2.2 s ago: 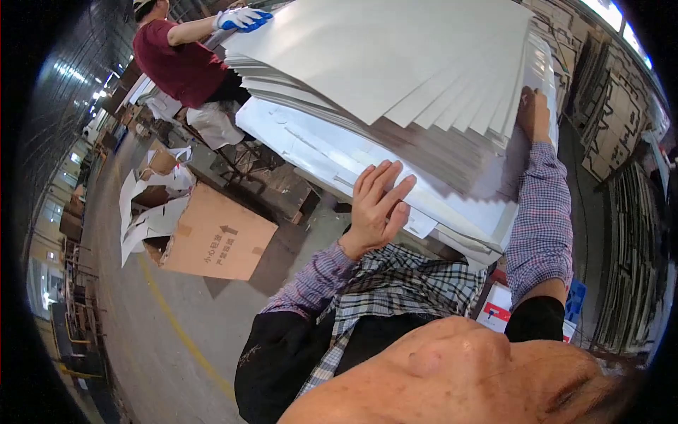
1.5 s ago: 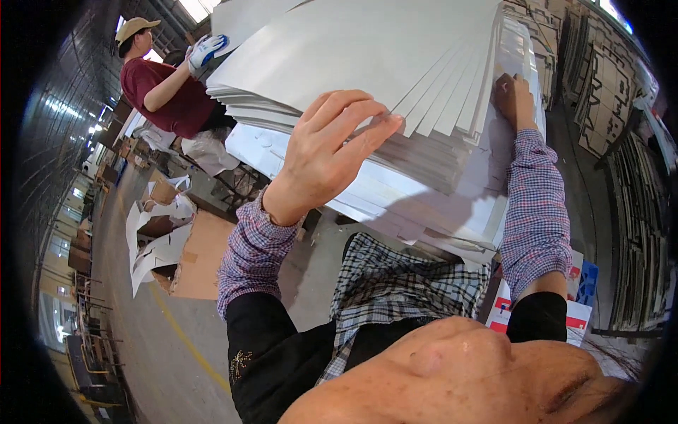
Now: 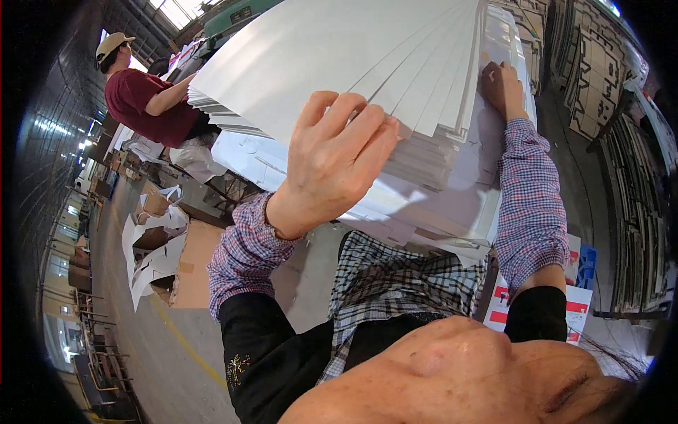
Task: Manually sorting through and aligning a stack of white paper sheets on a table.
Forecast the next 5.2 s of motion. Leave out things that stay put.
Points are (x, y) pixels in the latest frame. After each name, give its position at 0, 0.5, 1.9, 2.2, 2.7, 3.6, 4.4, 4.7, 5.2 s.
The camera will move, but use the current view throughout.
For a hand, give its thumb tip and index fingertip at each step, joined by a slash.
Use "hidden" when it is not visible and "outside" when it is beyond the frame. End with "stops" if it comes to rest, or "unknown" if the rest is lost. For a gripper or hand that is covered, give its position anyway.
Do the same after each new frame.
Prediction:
fanned stack of white paper sheets: (339, 55) (337, 52) (338, 52) (338, 52) (338, 52) (338, 52) (347, 33) (357, 24) (348, 32)
left hand: (383, 138)/(387, 124) (395, 141)/(415, 121) (404, 149)/(410, 138) (424, 216)/(432, 204) (418, 210)/(425, 196) (412, 216)/(417, 201) (433, 132)/(449, 114) (428, 117)/(449, 99) (430, 117)/(456, 100)

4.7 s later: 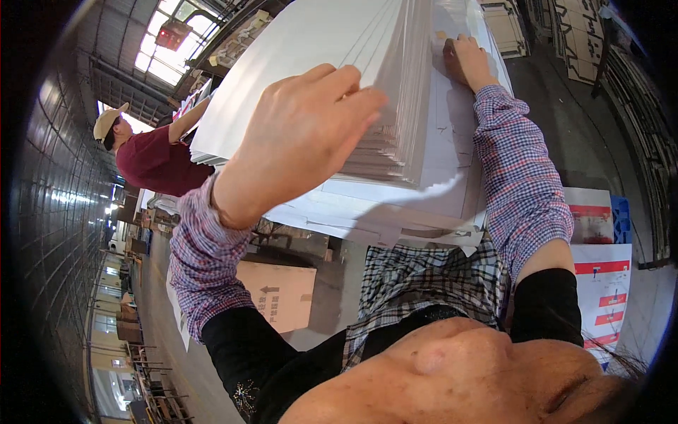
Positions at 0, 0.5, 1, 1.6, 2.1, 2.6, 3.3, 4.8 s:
fanned stack of white paper sheets: (312, 48) (308, 58) (306, 64) (309, 70) (307, 76) stops
left hand: (362, 122)/(374, 98) (367, 121)/(382, 96) (362, 141)/(365, 117) (362, 132)/(354, 134) (344, 138)/(347, 123) (342, 146)/(346, 128) (352, 141)/(337, 137) (351, 124)/(353, 111)
right hand: (454, 50)/(448, 43) (457, 52)/(452, 45) (458, 52)/(453, 44) (457, 40)/(454, 35) (410, 36)/(408, 28) (417, 44)/(414, 36) (371, 156)/(371, 119) (371, 151)/(371, 116)

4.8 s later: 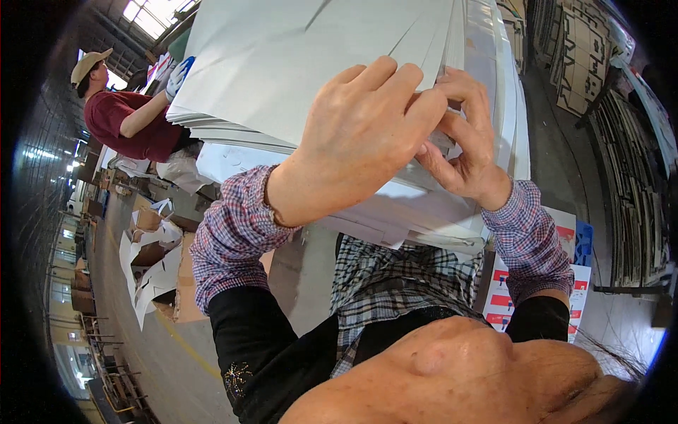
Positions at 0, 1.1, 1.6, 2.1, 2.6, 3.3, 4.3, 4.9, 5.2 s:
left hand: (404, 117)/(419, 106) (383, 139)/(399, 121) (407, 125)/(409, 112) (384, 139)/(387, 131) (385, 116)/(394, 109) (380, 126)/(392, 117) (404, 116)/(421, 107) (389, 140)/(398, 123) (384, 124)/(396, 111)
right hand: (409, 148)/(418, 112) (424, 143)/(441, 93) (415, 145)/(421, 111) (431, 141)/(425, 106) (427, 139)/(430, 104) (423, 142)/(423, 114) (417, 145)/(421, 115) (427, 141)/(425, 104) (428, 139)/(439, 95)

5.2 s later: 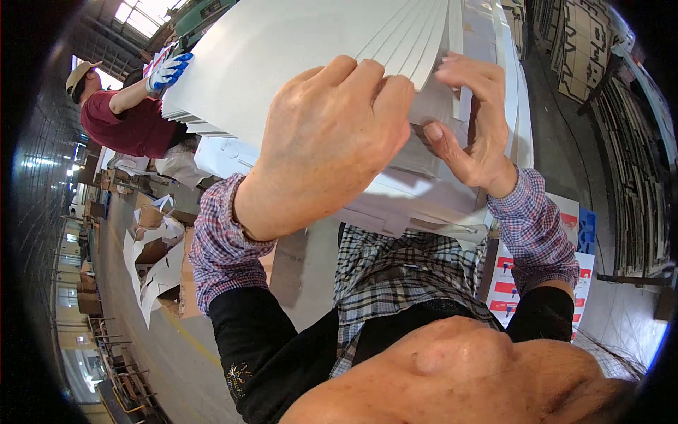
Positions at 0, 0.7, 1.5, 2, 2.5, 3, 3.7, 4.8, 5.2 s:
left hand: (379, 110)/(391, 96) (408, 98)/(419, 86) (389, 126)/(395, 108) (405, 98)/(417, 88) (386, 124)/(392, 107) (382, 97)/(389, 92) (384, 116)/(397, 107) (406, 101)/(420, 88) (388, 121)/(390, 111)
right hand: (426, 125)/(436, 78) (413, 130)/(417, 97) (426, 126)/(424, 87) (418, 130)/(421, 94) (440, 121)/(428, 85) (428, 123)/(427, 87) (413, 129)/(415, 96) (413, 130)/(421, 97) (446, 118)/(437, 87)

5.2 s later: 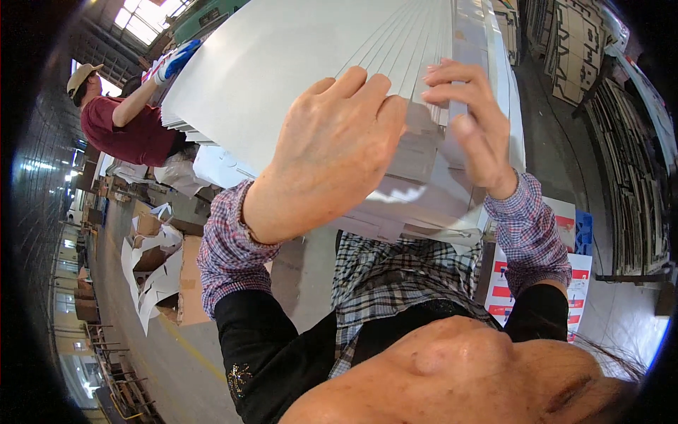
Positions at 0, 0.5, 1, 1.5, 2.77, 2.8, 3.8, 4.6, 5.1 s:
left hand: (382, 130)/(384, 120) (379, 99)/(383, 94) (395, 115)/(408, 103) (398, 125)/(399, 115) (396, 129)/(400, 113) (397, 128)/(401, 112) (394, 115)/(408, 100) (401, 98)/(411, 88) (385, 120)/(397, 109)
right hand: (438, 125)/(429, 96) (424, 124)/(423, 93) (409, 129)/(416, 102) (454, 109)/(449, 82) (433, 128)/(432, 97) (431, 127)/(430, 96) (416, 131)/(419, 105) (415, 132)/(419, 98) (413, 132)/(418, 100)

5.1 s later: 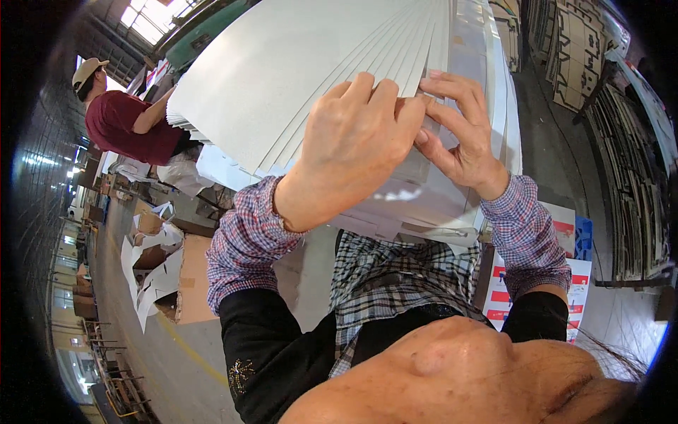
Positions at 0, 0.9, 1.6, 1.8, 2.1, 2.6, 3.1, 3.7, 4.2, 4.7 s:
fanned stack of white paper sheets: (312, 66) (297, 68) stops
left hand: (384, 121)/(395, 110) (387, 211)/(387, 186) (382, 204)/(385, 181) (381, 206)/(385, 185) (382, 204)/(386, 182) (387, 203)/(392, 180) stops
right hand: (411, 133)/(416, 102) (465, 43)/(469, 46) (475, 52)/(471, 40) (468, 50)/(463, 44) (477, 42)/(462, 41) (482, 43)/(471, 43) (478, 40)/(463, 41) (478, 43)/(465, 47) stops

